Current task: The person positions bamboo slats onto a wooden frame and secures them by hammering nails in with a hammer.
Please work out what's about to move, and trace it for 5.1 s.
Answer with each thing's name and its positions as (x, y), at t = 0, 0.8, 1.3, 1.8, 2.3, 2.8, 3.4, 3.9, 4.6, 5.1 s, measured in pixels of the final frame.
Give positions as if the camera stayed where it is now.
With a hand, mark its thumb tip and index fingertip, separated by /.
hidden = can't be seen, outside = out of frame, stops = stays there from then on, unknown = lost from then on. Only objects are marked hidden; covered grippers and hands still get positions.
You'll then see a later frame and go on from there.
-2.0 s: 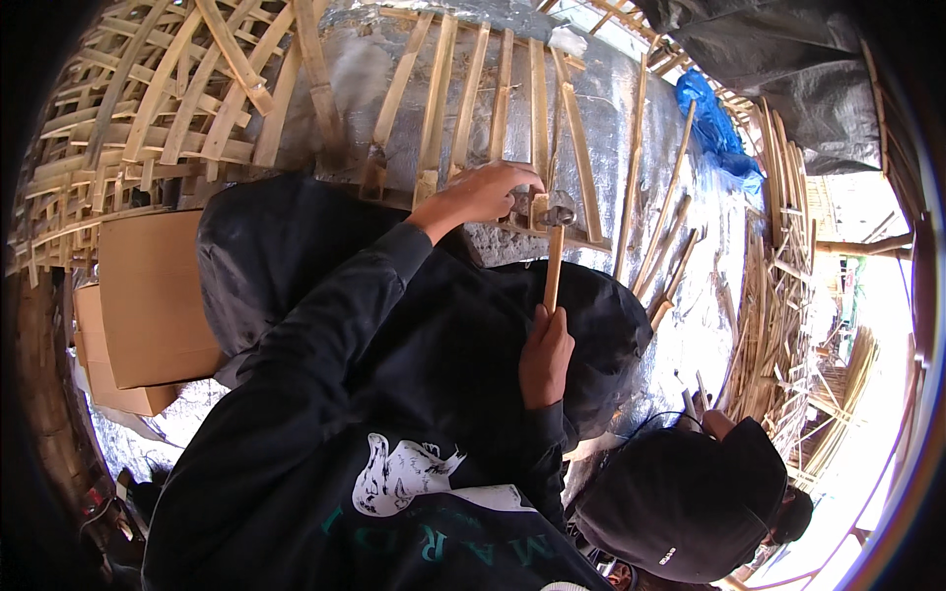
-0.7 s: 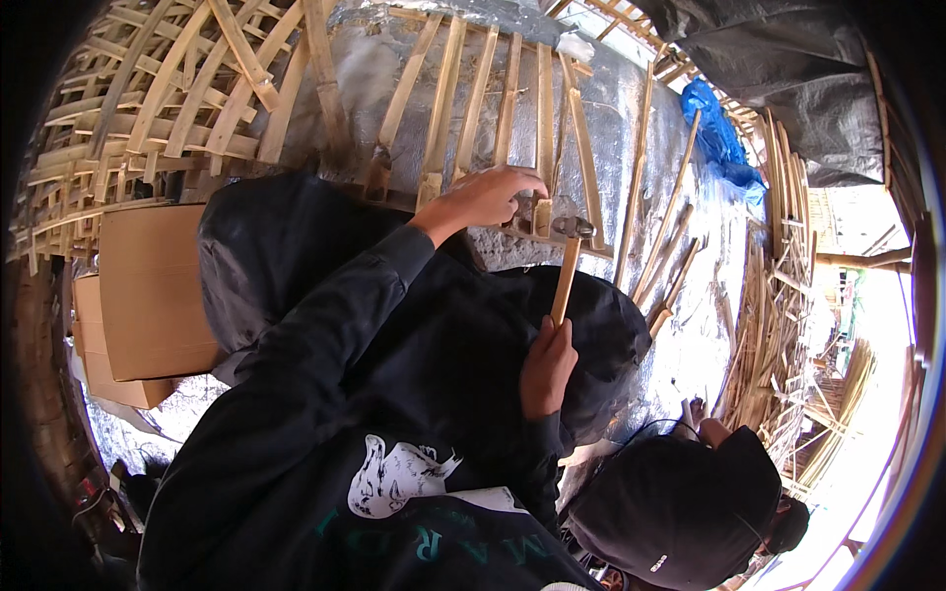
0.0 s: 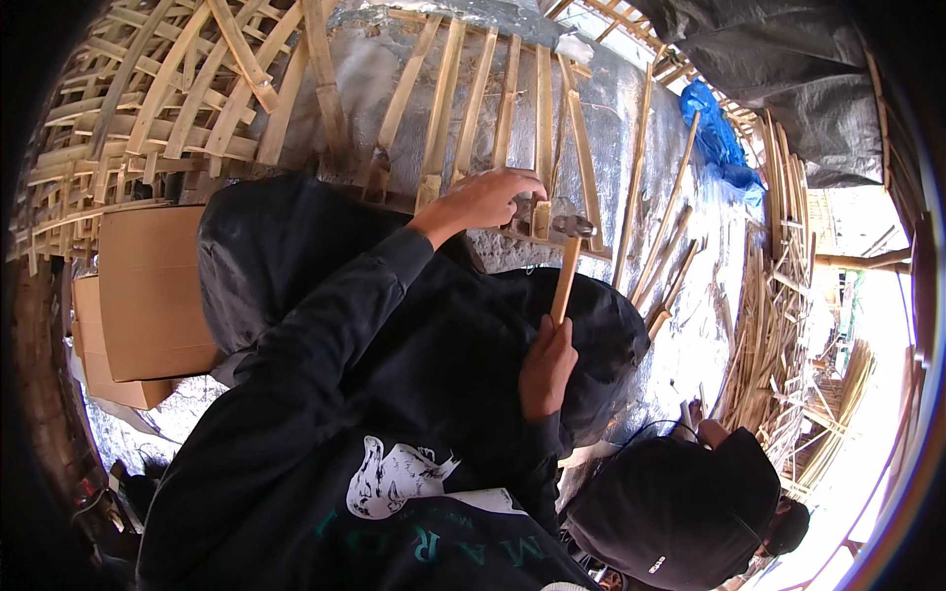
hammer with wooden handle: (568, 270) (559, 272) (549, 265) (553, 267) (553, 267) (545, 259) (556, 266) stops
right hand: (546, 315)/(549, 332) (544, 315)/(547, 331) (531, 311)/(538, 327) (530, 311)/(540, 325) (532, 311)/(538, 325) (527, 307)/(536, 320) (543, 313)/(549, 326) stops

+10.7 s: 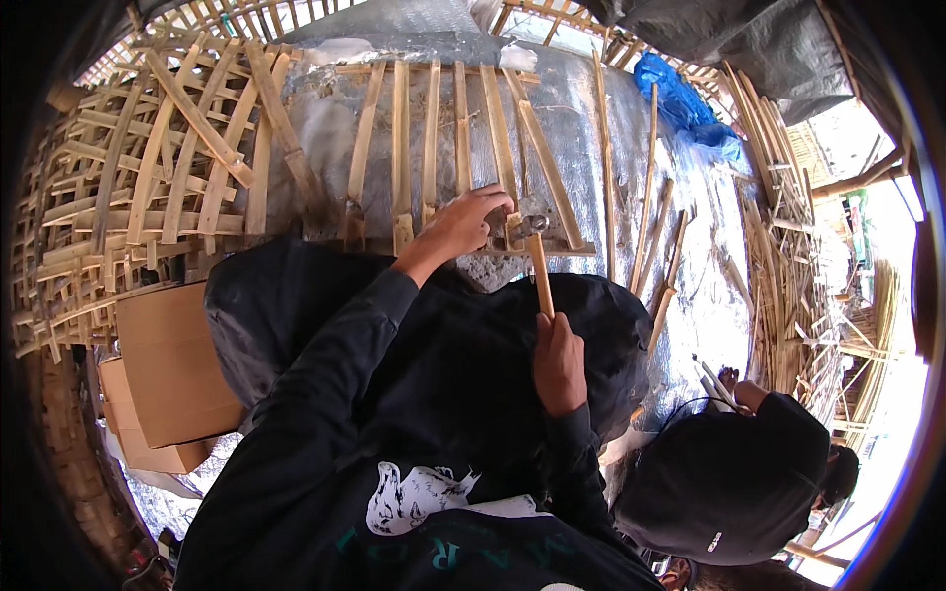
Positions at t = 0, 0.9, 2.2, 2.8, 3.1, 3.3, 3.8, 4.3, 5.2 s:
hammer with wooden handle: (541, 270) (551, 272) (583, 284) (566, 269) (566, 243) (551, 250) (581, 248) (573, 272) (558, 264)
right hand: (539, 318)/(550, 329) (546, 316)/(552, 331) (555, 325)/(554, 335) (548, 305)/(543, 324) (550, 286)/(550, 303) (543, 287)/(549, 296) (556, 284)/(560, 296) (555, 311)/(554, 323) (553, 313)/(555, 330)

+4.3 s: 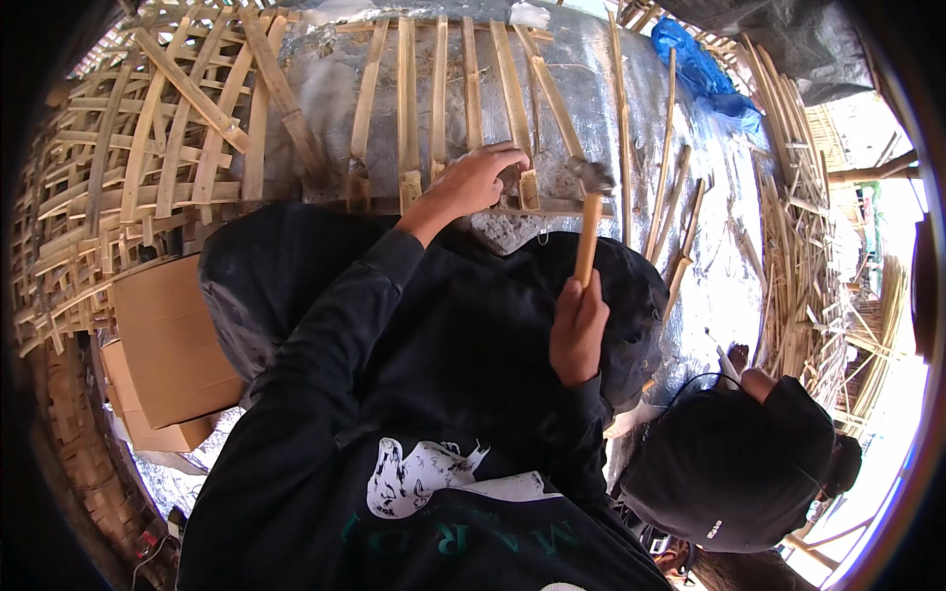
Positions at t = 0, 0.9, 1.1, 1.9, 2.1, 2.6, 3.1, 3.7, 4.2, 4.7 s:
hammer with wooden handle: (588, 235) (571, 226) (562, 237) (568, 196) (585, 189) (569, 198) (589, 193) (581, 196) (576, 195) (566, 207)
right hand: (569, 276)/(567, 288) (566, 278)/(568, 296) (560, 281)/(565, 295) (573, 234)/(581, 253) (575, 237)/(581, 253) (574, 238)/(580, 253) (576, 240)/(582, 252) (582, 240)/(582, 250) (575, 240)/(584, 250) (566, 244)/(577, 256)

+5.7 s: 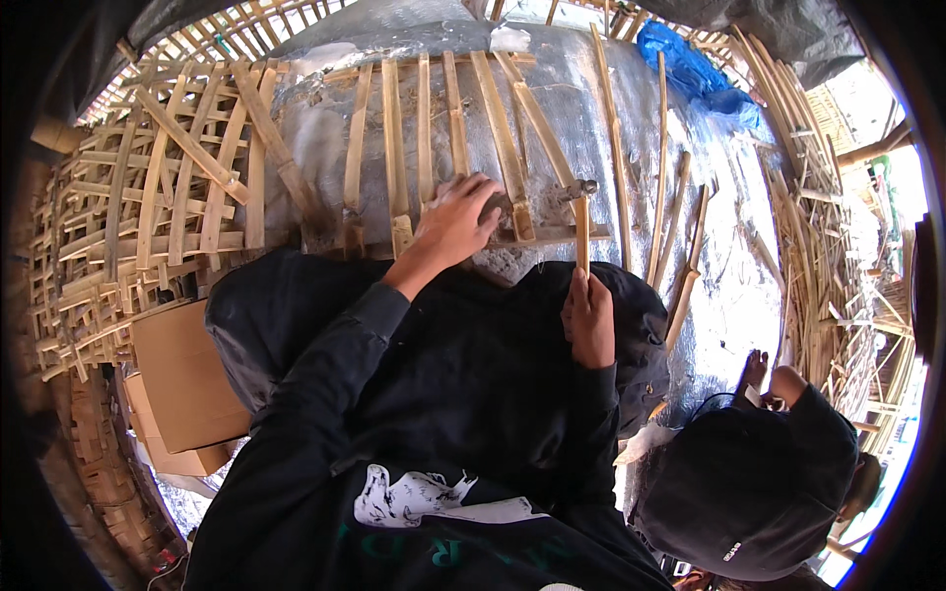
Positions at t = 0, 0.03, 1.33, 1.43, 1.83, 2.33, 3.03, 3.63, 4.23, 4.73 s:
hammer with wooden handle: (582, 236) (583, 236) (553, 233) (553, 236) (550, 240) (561, 255) (556, 268) (553, 266) (554, 264) (589, 270)
left hand: (493, 212)/(496, 187) (494, 210)/(495, 189) (489, 207)/(491, 170) (498, 239)/(512, 182) (506, 260)/(519, 194) (502, 256)/(523, 197) stops
right hand: (578, 267)/(571, 295) (580, 267)/(572, 296) (549, 272)/(550, 294) (549, 272)/(550, 295) (548, 280)/(555, 303) (564, 299)/(565, 325) (568, 313)/(573, 331) (561, 311)/(567, 325) (563, 309)/(570, 322) (571, 312)/(570, 328)

